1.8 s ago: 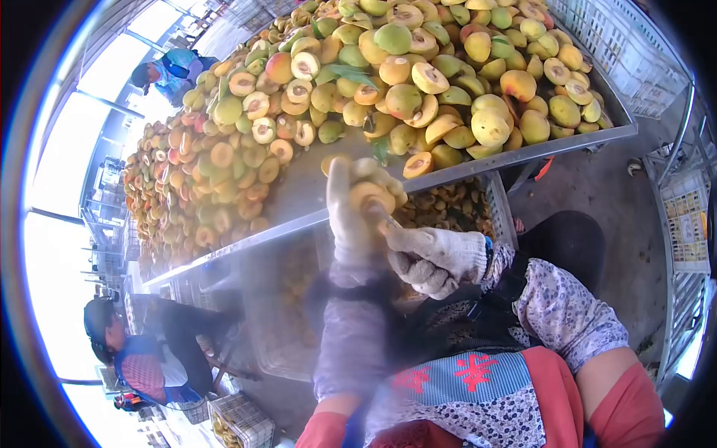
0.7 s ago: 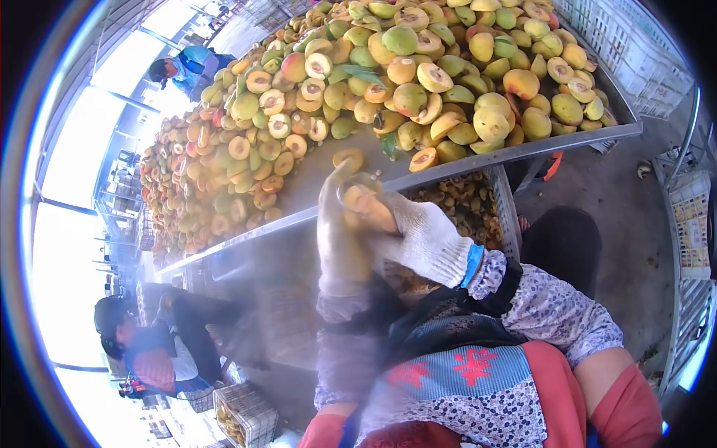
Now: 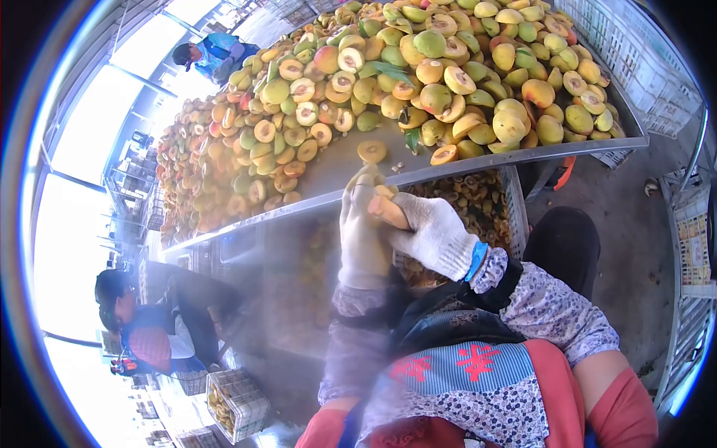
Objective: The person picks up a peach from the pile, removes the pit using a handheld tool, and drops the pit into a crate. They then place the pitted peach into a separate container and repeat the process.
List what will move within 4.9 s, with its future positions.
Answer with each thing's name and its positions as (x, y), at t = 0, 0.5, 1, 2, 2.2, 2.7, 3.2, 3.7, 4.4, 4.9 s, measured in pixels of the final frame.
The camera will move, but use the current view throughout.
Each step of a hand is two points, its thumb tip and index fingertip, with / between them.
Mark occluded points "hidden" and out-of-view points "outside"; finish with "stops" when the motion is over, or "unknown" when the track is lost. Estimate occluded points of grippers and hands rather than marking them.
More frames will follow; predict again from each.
wooden-handled pitting tool: (387, 208) (423, 225) (419, 164) (404, 192) (411, 187) (408, 194) (412, 201) (417, 197) (439, 210) (434, 202)
yellow peach half: (372, 150) (372, 150) (377, 140) (392, 167) (399, 162) (398, 174) (406, 182) (413, 178) hidden hidden
left hand: (384, 196)/(370, 171) (290, 221)/(282, 210) (390, 138)/(381, 127) (368, 148)/(390, 149) (375, 142)/(398, 144) (388, 147)/(400, 142) (391, 146)/(415, 149) (400, 150)/(417, 142) (293, 191)/(286, 183) (396, 125)/(389, 96)
right hand: (382, 229)/(382, 205) (427, 242)/(440, 231) (422, 185)/(433, 176) (397, 203)/(393, 206) (403, 200)/(403, 209) (398, 215)/(407, 226) (411, 212)/(414, 242) (424, 201)/(428, 236) (441, 222)/(456, 216) (436, 214)/(451, 209)

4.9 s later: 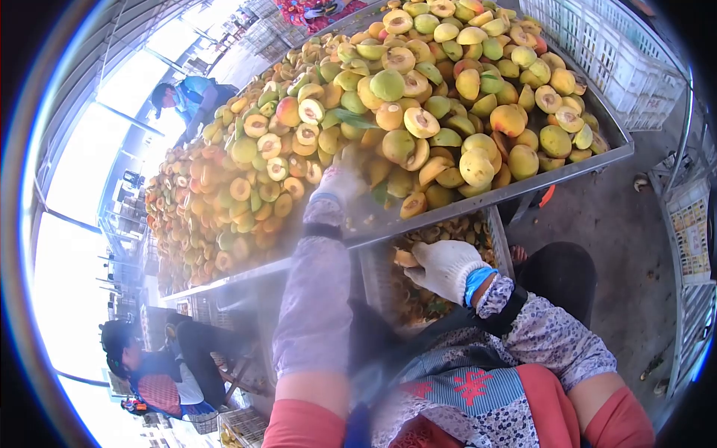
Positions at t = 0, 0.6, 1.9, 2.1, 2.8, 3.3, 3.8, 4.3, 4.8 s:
wooden-handled pitting tool: (404, 258) (386, 230) (383, 264) (380, 268) (387, 277) (408, 274) (410, 255) (391, 237) (394, 266)
yellow peach half: hidden (356, 214) (362, 254) (363, 253) (375, 257) (307, 268) hidden hidden hidden
orange-yellow peach half: hidden hidden hidden hidden hidden hidden hidden (355, 214) (358, 229)
green peach leaf: (380, 193) (380, 193) (380, 193) (380, 193) (380, 193) (380, 193) (365, 209) (349, 227) (359, 262)
left hand: (363, 176)/(354, 145) (344, 207)/(356, 195) (336, 217)/(370, 223) (335, 217)/(366, 221) (364, 221)/(387, 226) (276, 241)/(296, 231) (370, 164)/(358, 162) (324, 195)/(359, 198) (328, 219)/(348, 206)
right hand: (407, 270)/(424, 261) (385, 248)/(393, 233) (387, 278)/(392, 270) (376, 284)/(379, 278) (382, 289)/(392, 314) (415, 284)/(423, 278) (411, 268)/(429, 261) (388, 254)/(399, 239) (401, 282)/(413, 266)

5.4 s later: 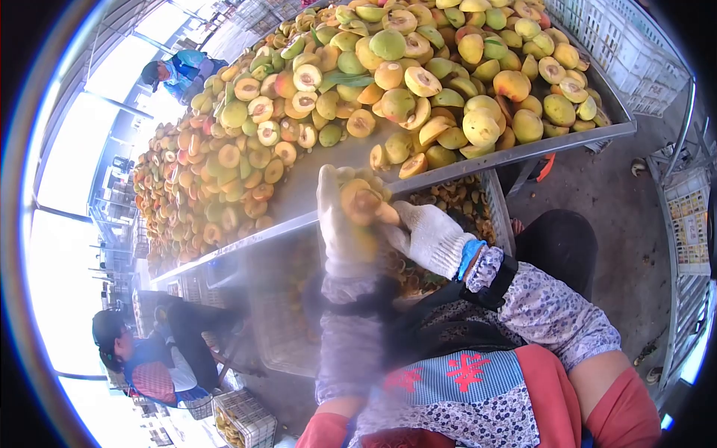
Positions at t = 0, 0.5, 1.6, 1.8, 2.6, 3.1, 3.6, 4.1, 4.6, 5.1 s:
wooden-handled pitting tool: (383, 211) (379, 225) (388, 237) (375, 232) (402, 226) (410, 237) (415, 230) (387, 202) (384, 216) (383, 220)
orange-yellow peach half: (360, 200) (358, 207) (376, 212) (365, 211) (352, 216) hidden hidden hidden hidden hidden
blushed yellow-green peach half: (397, 104) (397, 104) (397, 104) (397, 104) (397, 104) (397, 104) (397, 104) (362, 192) (370, 199) (369, 201)
green peach leaf: hidden hidden hidden (396, 228) (369, 227) hidden hidden hidden hidden hidden
left hand: (328, 175)/(352, 174) (352, 181)/(357, 178) (371, 177)/(386, 188) (336, 177)/(361, 174) (325, 201)/(345, 198) (281, 256)/(269, 251) (412, 147)/(397, 131) (329, 171)/(359, 160) (354, 189)/(363, 173) (351, 189)/(359, 174)
right hand: (384, 226)/(397, 223) (375, 243)/(375, 238) (381, 254)/(399, 276) (375, 249)/(388, 277) (398, 252)/(409, 231) (415, 254)/(428, 238) (421, 243)/(434, 234) (385, 219)/(403, 214) (377, 235)/(376, 243) (374, 241)/(376, 247)

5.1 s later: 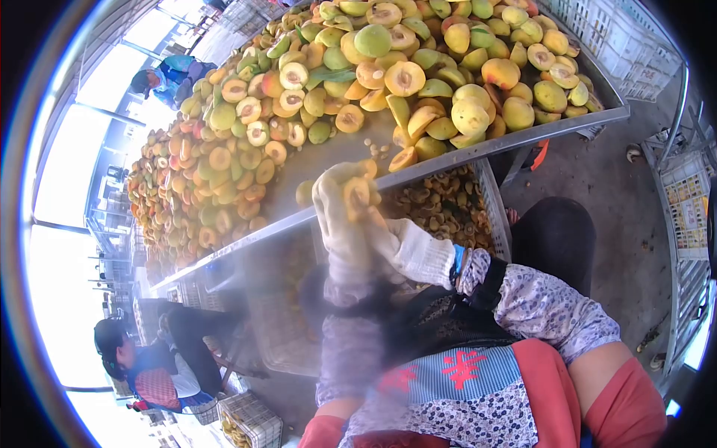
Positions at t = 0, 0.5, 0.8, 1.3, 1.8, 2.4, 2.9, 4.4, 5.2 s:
wooden-handled pitting tool: (374, 215) (374, 225) (376, 226) (383, 227) (376, 238) (402, 243) (401, 205) (380, 222) (380, 228)
blushed yellow-green peach half: (357, 196) (356, 205) (360, 209) (369, 208) (356, 219) (291, 232) hidden hidden hidden
green-skinned peach half: (306, 193) (306, 193) (306, 193) (306, 193) (306, 193) (306, 193) (308, 190) (363, 204) (367, 207)
left hand: (339, 184)/(347, 169) (328, 172)/(356, 182) (342, 174)/(370, 193) (354, 172)/(381, 188) (325, 183)/(346, 188) (279, 211)/(286, 200) (318, 185)/(298, 179) (342, 175)/(369, 187) (347, 169)/(373, 179)
right hand: (365, 236)/(368, 243) (366, 234)/(369, 259) (373, 236)/(384, 273) (377, 239)/(400, 263) (372, 257)/(372, 250) (400, 258)/(420, 252) (404, 219)/(424, 213) (375, 241)/(379, 238) (372, 243)/(385, 271)

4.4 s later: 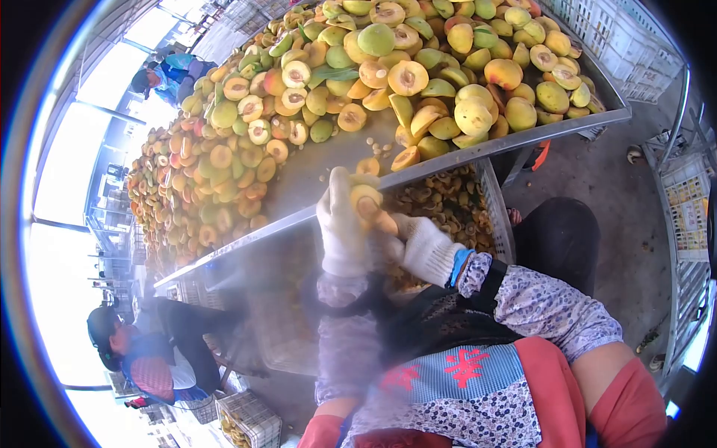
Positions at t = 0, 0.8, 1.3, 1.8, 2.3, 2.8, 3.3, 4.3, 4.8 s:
wooden-handled pitting tool: (382, 221) (382, 227) (382, 231) (381, 237) (392, 244) (409, 189) (405, 172) (412, 155) (381, 174)
green-skinned peach half: (365, 203) (369, 206) (378, 211) (371, 213) (305, 227) hidden hidden hidden hidden
small yellow peach piece: (367, 168) (367, 168) (367, 168) (367, 168) (367, 168) (367, 168) (347, 174) hidden hidden
orange-yellow peach half: (352, 118) (352, 118) (352, 118) (352, 118) (352, 118) (352, 118) (352, 118) (350, 153) (349, 177)
left hand: (345, 174)/(372, 186) (350, 167)/(376, 177) (366, 168)/(389, 184) (353, 185)/(377, 183) (271, 205)/(283, 190) (362, 158)/(352, 150) (340, 142)/(348, 140) (388, 158)/(373, 136) (371, 191)/(351, 151)
right hand: (377, 240)/(382, 237) (374, 241)/(387, 270) (381, 243)/(394, 275) (372, 254)/(392, 276) (393, 261)/(406, 258) (408, 207)/(418, 203) (399, 193)/(409, 187) (408, 176)/(413, 176) (375, 196)/(381, 190)

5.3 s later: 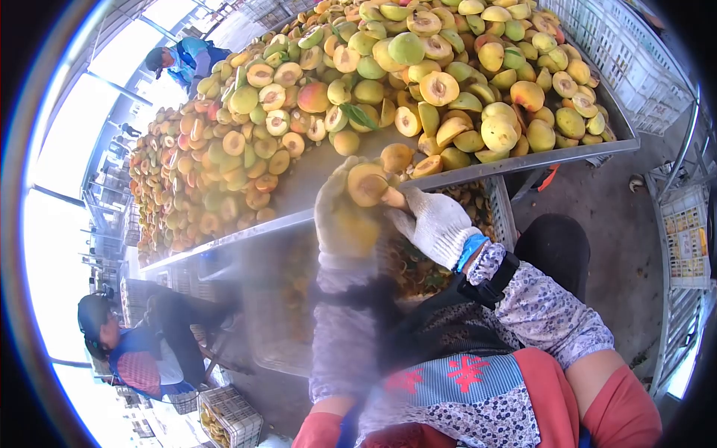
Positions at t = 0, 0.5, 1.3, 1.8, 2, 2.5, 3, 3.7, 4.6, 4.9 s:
wooden-handled pitting tool: (391, 196) (385, 211) (381, 219) (389, 240) (425, 240) (428, 212) (404, 196) (397, 208) (420, 237) (424, 225)
orange-yellow peach half: (367, 185) (361, 201) (372, 200) (357, 203) (290, 236) hidden hidden hidden hidden hidden
orange peach half: (397, 158) (397, 158) (397, 158) (397, 158) (397, 158) (399, 151) (386, 184) (389, 188) (313, 221) hidden
left hand: (331, 174)/(355, 165) (337, 171)/(361, 164) (351, 165)/(379, 171) (331, 165)/(351, 162) (272, 206)/(283, 199) (406, 152)/(393, 136) (358, 153)/(395, 157) (371, 169)/(387, 162) (294, 189)/(309, 183) (344, 151)/(321, 140)
right hand: (391, 211)/(408, 209) (390, 227)/(404, 212) (382, 226)/(393, 265) (382, 252)/(394, 273) (421, 258)/(443, 248) (429, 231)/(446, 222) (403, 209)/(418, 209) (397, 228)/(397, 257) (419, 254)/(437, 246) (424, 238)/(439, 234)

